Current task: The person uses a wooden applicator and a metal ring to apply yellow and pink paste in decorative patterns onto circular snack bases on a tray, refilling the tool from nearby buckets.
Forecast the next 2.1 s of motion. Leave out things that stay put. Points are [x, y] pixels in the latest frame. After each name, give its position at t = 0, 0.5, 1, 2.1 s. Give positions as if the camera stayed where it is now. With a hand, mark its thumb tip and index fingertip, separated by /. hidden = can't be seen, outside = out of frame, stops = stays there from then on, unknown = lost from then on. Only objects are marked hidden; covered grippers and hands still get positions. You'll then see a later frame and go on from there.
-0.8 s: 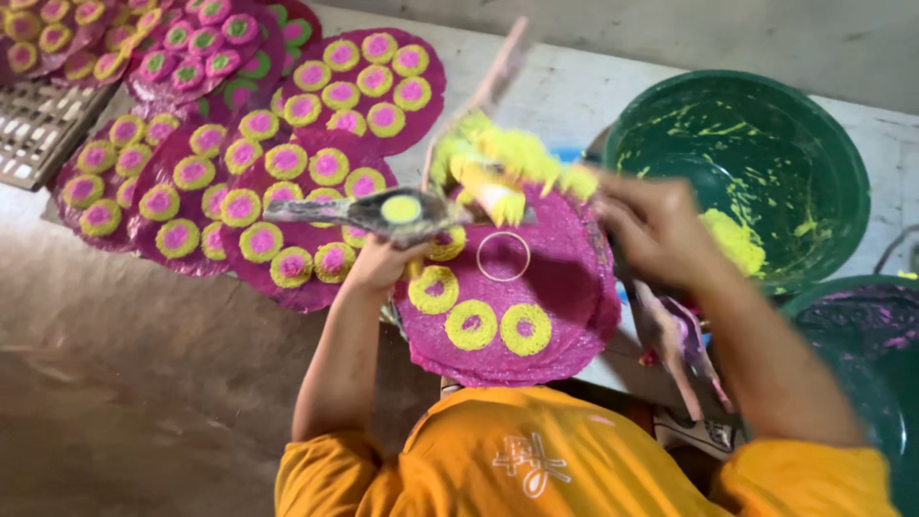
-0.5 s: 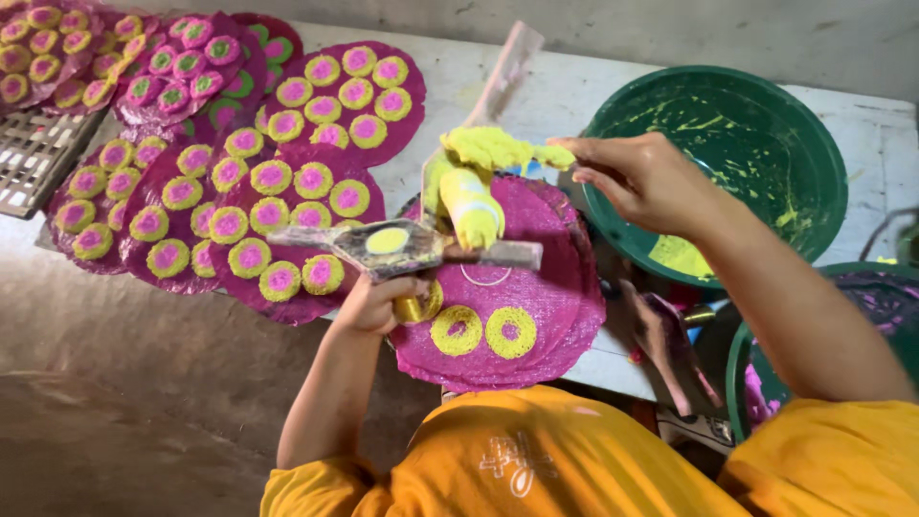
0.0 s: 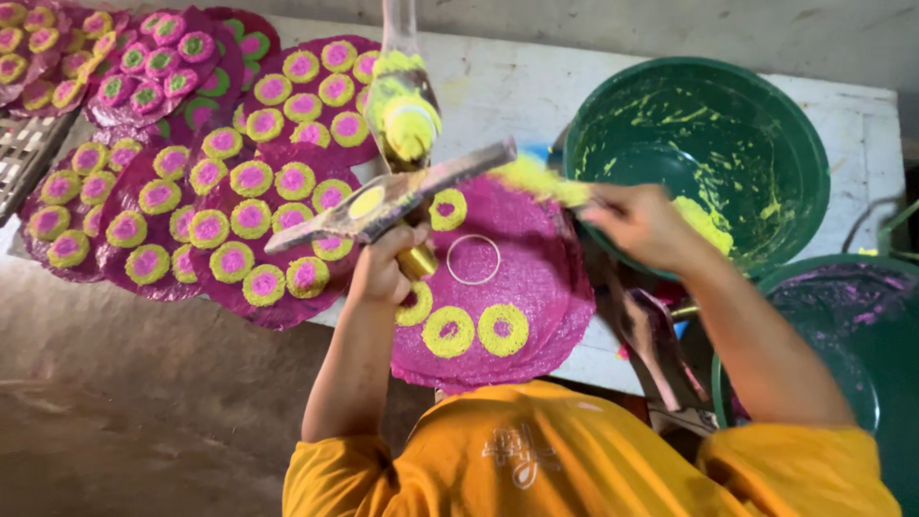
wooden paste press with brass cylinder: [401, 180] [579, 280] [513, 386] [570, 265]
wooden spatula with yellow paste: [567, 191] [691, 278] stops
left hand: [416, 239]/[420, 214] [540, 345]/[570, 315] [527, 402]/[533, 366] [481, 310]/[462, 253]
right hand: [592, 218]/[589, 202] [654, 244]/[666, 144] [545, 406]/[512, 364] [617, 350]/[590, 316]

